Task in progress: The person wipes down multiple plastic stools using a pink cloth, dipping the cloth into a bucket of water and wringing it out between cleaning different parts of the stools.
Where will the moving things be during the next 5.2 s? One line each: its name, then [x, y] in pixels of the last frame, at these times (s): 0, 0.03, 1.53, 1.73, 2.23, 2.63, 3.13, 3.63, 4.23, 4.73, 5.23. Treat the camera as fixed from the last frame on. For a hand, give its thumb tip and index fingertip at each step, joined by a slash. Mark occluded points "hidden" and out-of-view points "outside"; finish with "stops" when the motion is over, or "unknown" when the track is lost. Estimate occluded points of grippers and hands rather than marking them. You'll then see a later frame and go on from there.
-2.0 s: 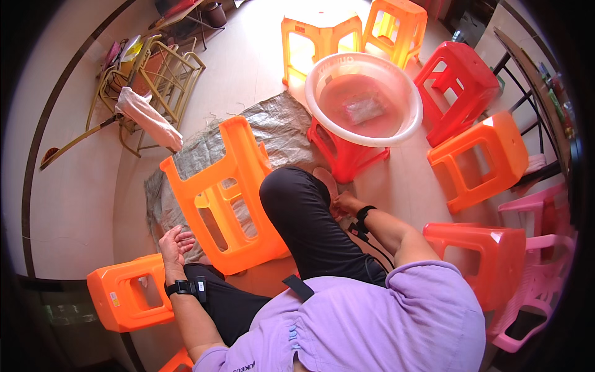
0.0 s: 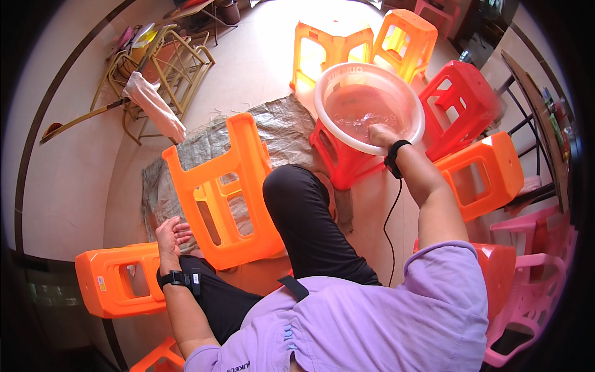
right hand: [377, 134]/[374, 133] [375, 134]/[372, 133] [380, 141]/[380, 138] [382, 139]/[381, 138] [373, 146]/[370, 147] [370, 144]/[362, 145] [364, 136]/[361, 137] [362, 140]/[361, 143] [358, 136]/[363, 139] [366, 132]/[368, 133] [366, 130]/[370, 133]

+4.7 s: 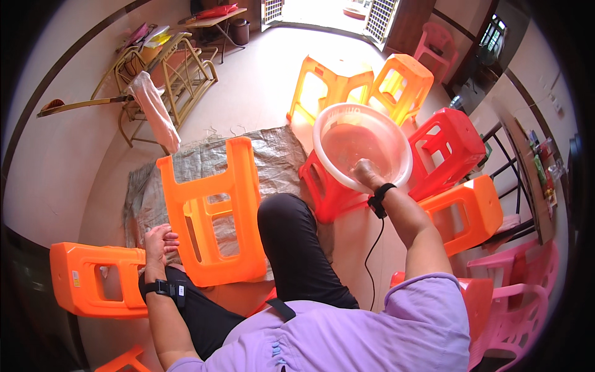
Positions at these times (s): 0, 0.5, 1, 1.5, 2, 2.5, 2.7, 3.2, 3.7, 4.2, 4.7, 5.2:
pink cloth: [357, 167] [359, 168] [366, 164] [300, 159] [226, 214] [224, 209] [240, 204] [247, 240] [245, 215] [226, 195] [207, 152] [207, 187]
left hand: [166, 226]/[169, 226] [165, 225]/[169, 224] [163, 225]/[167, 222] [175, 221]/[181, 219] [209, 214]/[213, 209] [206, 201]/[209, 195] [214, 206]/[223, 206] [228, 221]/[232, 229] [222, 209]/[241, 216] [202, 196]/[222, 197] [211, 201]/[231, 204] [213, 209]/[225, 211]
right hand: [354, 170]/[355, 171] [355, 168]/[357, 171] [357, 156]/[354, 158] [310, 136]/[304, 135] [240, 197]/[232, 186] [239, 204]/[231, 201] [254, 187]/[251, 182] [257, 246]/[255, 234] [253, 228]/[249, 213] [243, 212]/[228, 191] [213, 161]/[202, 146] [218, 198]/[213, 182]

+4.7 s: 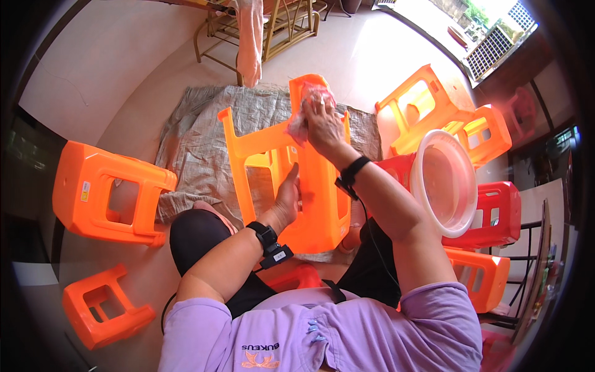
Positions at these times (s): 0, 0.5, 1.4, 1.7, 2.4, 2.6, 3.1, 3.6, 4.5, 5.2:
pink cloth: [309, 110] [293, 147] [295, 113] [294, 119] [305, 216] [310, 233] [284, 214] [283, 134] [311, 135] [335, 197]
left hand: [293, 164]/[309, 175] [287, 171]/[297, 178] [285, 174]/[296, 180] [284, 168]/[295, 176] [277, 161]/[294, 165] [276, 163]/[277, 161] [258, 165]/[265, 160] [269, 164]/[274, 165] [269, 176]/[258, 169] [269, 172]/[260, 166]
right hand: [310, 122]/[306, 101] [302, 164]/[303, 145] [291, 116]/[299, 90] [287, 130]/[295, 103] [299, 233]/[310, 205] [305, 246]/[320, 221] [282, 228]/[284, 203] [278, 140]/[289, 118] [308, 134]/[317, 122] [324, 199]/[326, 199]

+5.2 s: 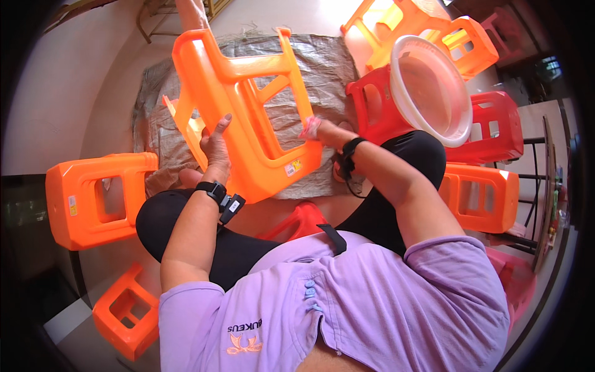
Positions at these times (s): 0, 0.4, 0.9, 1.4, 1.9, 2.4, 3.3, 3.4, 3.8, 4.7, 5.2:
pink cloth: [311, 128] [288, 162] [283, 167] [281, 158] [284, 153] [259, 159] [254, 71] [239, 55] [235, 51] [241, 38] [241, 38]
orange plastic stool: [245, 119] [247, 112] [252, 107] [251, 106] [251, 97] [241, 106] [220, 124] [223, 119] [219, 110] stops
left hand: [226, 120]/[219, 118] [224, 115]/[222, 111] [241, 100]/[240, 106] [237, 111]/[248, 116] [218, 99]/[236, 96] [228, 121]/[228, 120] [212, 132]/[189, 126] [224, 130]/[203, 122] [264, 124]/[259, 115] [278, 118]/[292, 118] [261, 172]/[283, 179]
right hand: [300, 134]/[302, 133] [272, 174]/[280, 174] [265, 186]/[278, 156] [272, 168]/[278, 151] [284, 165]/[284, 136] [269, 170]/[261, 149] [257, 64]/[255, 50] [250, 65]/[247, 43] [245, 62]/[249, 56] [230, 51]/[226, 56] [162, 167]/[165, 176]

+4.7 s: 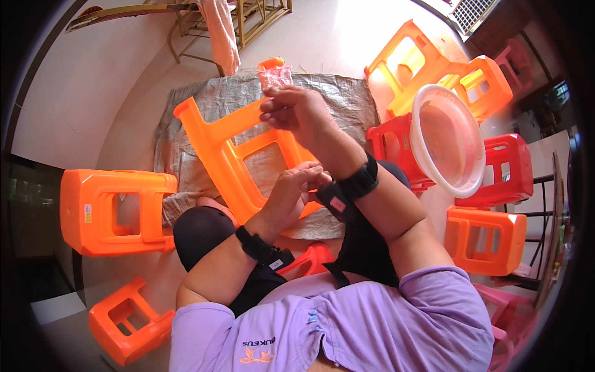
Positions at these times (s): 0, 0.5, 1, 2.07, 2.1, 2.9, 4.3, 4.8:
left hand: [313, 166]/[325, 167] [302, 229]/[319, 236] [340, 217]/[341, 218] [340, 181]/[351, 176] [337, 178]/[352, 174] [349, 189]/[342, 176] [312, 147]/[335, 158] [321, 165]/[325, 174]
right hand: [273, 93]/[268, 97] [206, 212]/[207, 219] [216, 270]/[222, 273] [283, 84]/[260, 98] [289, 76]/[269, 91] [314, 70]/[305, 75] [326, 64]/[305, 71] [299, 80]/[295, 86]

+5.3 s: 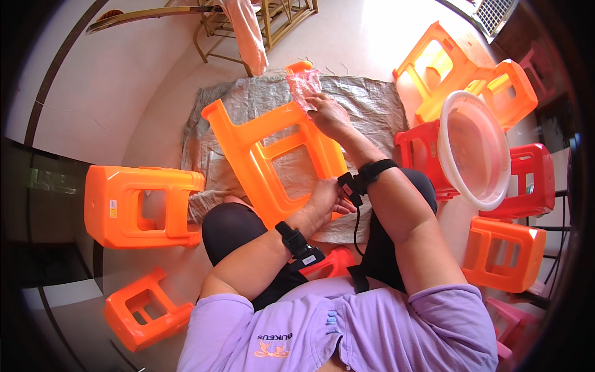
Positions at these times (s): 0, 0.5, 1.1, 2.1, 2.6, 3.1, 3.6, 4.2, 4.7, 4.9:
pink cloth: [304, 88] [308, 109] [306, 102] [278, 78] [304, 121] [333, 203] [314, 213] [337, 198] [350, 186] [350, 188]
orange plastic stool: [277, 149] [279, 154] [276, 153] [268, 154] [268, 160] [284, 155] [280, 157] [282, 149] [288, 139] [287, 138]
left hand: [341, 179]/[353, 185] [332, 180]/[333, 183] [332, 180]/[335, 184] [326, 168]/[329, 170] [322, 167]/[325, 168] [308, 173]/[310, 174] [288, 176]/[287, 179] [280, 174]/[278, 175] [306, 160]/[308, 165] [311, 151]/[322, 153]
right hand: [308, 112]/[309, 101] [323, 142]/[315, 130] [311, 117]/[315, 99] [315, 61]/[310, 57] [319, 122]/[319, 120] [335, 198]/[337, 194] [305, 211]/[307, 204] [335, 198]/[332, 184] [333, 189]/[342, 169] [334, 191]/[341, 175]

